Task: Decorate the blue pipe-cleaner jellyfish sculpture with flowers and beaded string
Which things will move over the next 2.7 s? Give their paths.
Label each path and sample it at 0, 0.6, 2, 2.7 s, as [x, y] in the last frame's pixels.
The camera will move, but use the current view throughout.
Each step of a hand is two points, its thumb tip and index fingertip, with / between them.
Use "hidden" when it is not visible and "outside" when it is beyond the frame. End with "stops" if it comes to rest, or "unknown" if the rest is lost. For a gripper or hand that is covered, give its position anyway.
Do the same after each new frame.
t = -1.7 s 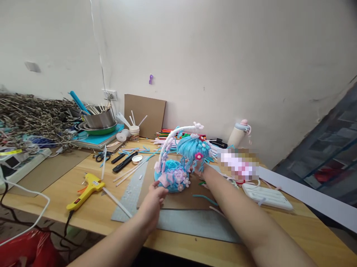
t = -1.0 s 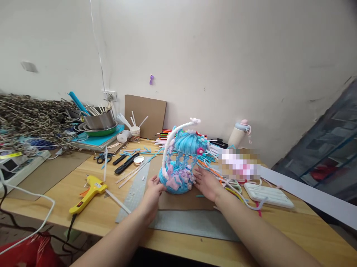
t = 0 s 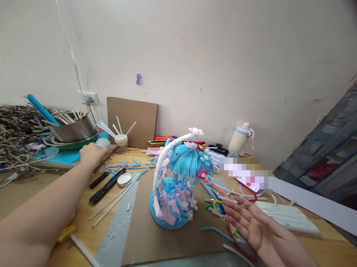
white spool of beaded string: [103, 145] hidden hidden outside

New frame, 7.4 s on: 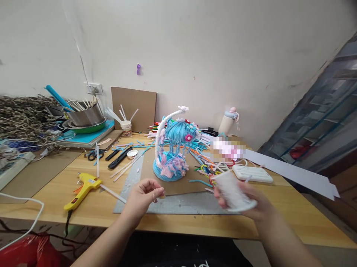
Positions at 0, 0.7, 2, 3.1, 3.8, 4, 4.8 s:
white spool of beaded string: [233, 192] [193, 162] stops
length of clear beaded string: [181, 197] [173, 198] [205, 208] [207, 188] [219, 198] [218, 197] [152, 181]
scissors with red and yellow handles: [212, 176] hidden [233, 179] [236, 225] [233, 229] [232, 224] [232, 191]
white pipe cleaner: [221, 200] [221, 200] [221, 200] [221, 200] [221, 200] [221, 200] [203, 194]
left hand: [164, 188]/[159, 190] [167, 188]/[168, 191] [205, 198]/[203, 208] [204, 181]/[205, 187] [219, 198]/[214, 207] [218, 195]/[214, 205] [130, 167]/[131, 170]
right hand: [238, 178]/[217, 184] [189, 161]/[191, 153] [230, 180]/[231, 185] [230, 233]/[232, 233] [226, 229]/[229, 237] [226, 213]/[227, 231] [213, 199]/[211, 202]

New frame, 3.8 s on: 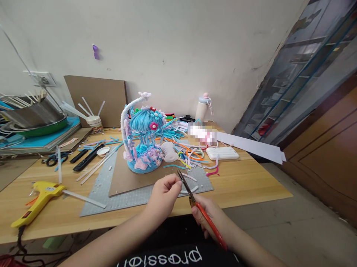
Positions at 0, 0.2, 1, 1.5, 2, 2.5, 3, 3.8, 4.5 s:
length of clear beaded string: [182, 183] [181, 182] [109, 179] [129, 183] [118, 197] [116, 200] [123, 197] [140, 202] [122, 193]
scissors with red and yellow handles: [198, 207] [198, 203] [200, 173] stops
white pipe cleaner: [188, 191] [188, 191] [175, 181] [177, 177] stops
left hand: [181, 183]/[177, 193] [181, 180]/[178, 190] [74, 169]/[79, 172] [130, 178]/[135, 182] [119, 182]/[122, 196] [118, 182]/[117, 183] [112, 203]/[116, 203] [139, 203]/[137, 204] [85, 183]/[84, 181]
right hand: [188, 209]/[194, 215] [190, 195]/[194, 210] [184, 184]/[183, 187] [126, 182]/[123, 178] [116, 187]/[116, 188] [113, 184]/[116, 187] [143, 218]/[134, 221] [139, 201]/[136, 199] [121, 186]/[124, 191]

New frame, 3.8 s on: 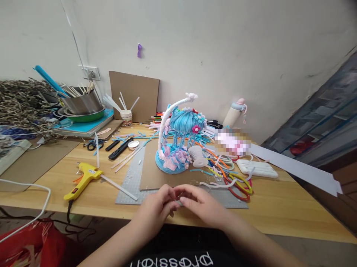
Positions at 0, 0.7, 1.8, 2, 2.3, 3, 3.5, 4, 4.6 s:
length of clear beaded string: [178, 202] [164, 190] [171, 185] [173, 182] [177, 178] [215, 176] [202, 171] [173, 181] [174, 185]
yellow hot glue gun: [84, 180] [84, 180] hidden hidden [138, 181] [134, 179] [136, 183] [138, 194] [141, 194]
left hand: [177, 203]/[175, 204] [128, 171]/[125, 169] unknown
right hand: [179, 201]/[174, 198] [163, 182]/[164, 187] [168, 176]/[171, 178] [171, 173]/[173, 175] [179, 168]/[180, 170] [225, 147]/[225, 148] [203, 165]/[204, 169] [174, 179]/[173, 182] [174, 182]/[174, 185]

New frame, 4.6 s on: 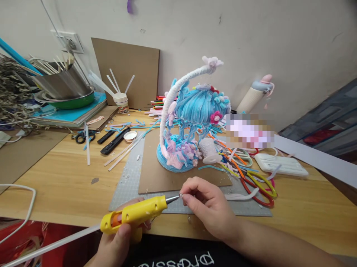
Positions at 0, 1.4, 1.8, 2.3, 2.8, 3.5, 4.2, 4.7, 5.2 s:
length of clear beaded string: [182, 199] [181, 199] [181, 198] [181, 199] [179, 197] [188, 217] [163, 206] [163, 209] [163, 204]
yellow hot glue gun: [136, 214] [135, 213] [133, 215] [135, 216] [134, 217] [77, 181] [60, 188] stops
left hand: [126, 223]/[145, 218] [126, 219]/[143, 210] [126, 223]/[146, 222] [126, 225]/[148, 228] [125, 228]/[147, 227] [88, 185]/[80, 190] [165, 202]/[162, 195] [163, 204]/[158, 200] [164, 203]/[161, 199]
right hand: [182, 195]/[181, 199] [182, 197]/[181, 200] [182, 197]/[181, 201] [181, 197]/[182, 201] [179, 195]/[180, 199] [183, 189]/[184, 191] [166, 201]/[164, 194] [165, 206]/[165, 196] [166, 205]/[173, 189]

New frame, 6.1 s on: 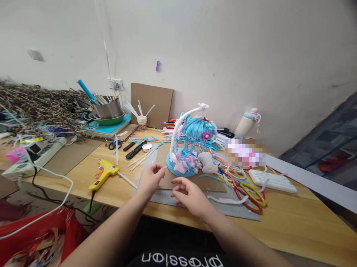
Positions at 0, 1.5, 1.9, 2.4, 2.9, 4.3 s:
length of clear beaded string: [169, 178] [180, 179] [186, 182] [189, 185] stops
left hand: [166, 168]/[165, 172] [167, 163]/[169, 165] [167, 163]/[169, 165] [168, 160]/[169, 165] [167, 161]/[168, 164] [171, 161]/[171, 164]
right hand: [171, 193]/[171, 184] [176, 192]/[173, 184] [175, 193]/[171, 186] [169, 198]/[165, 189] [169, 202]/[165, 194] [169, 202]/[165, 194]

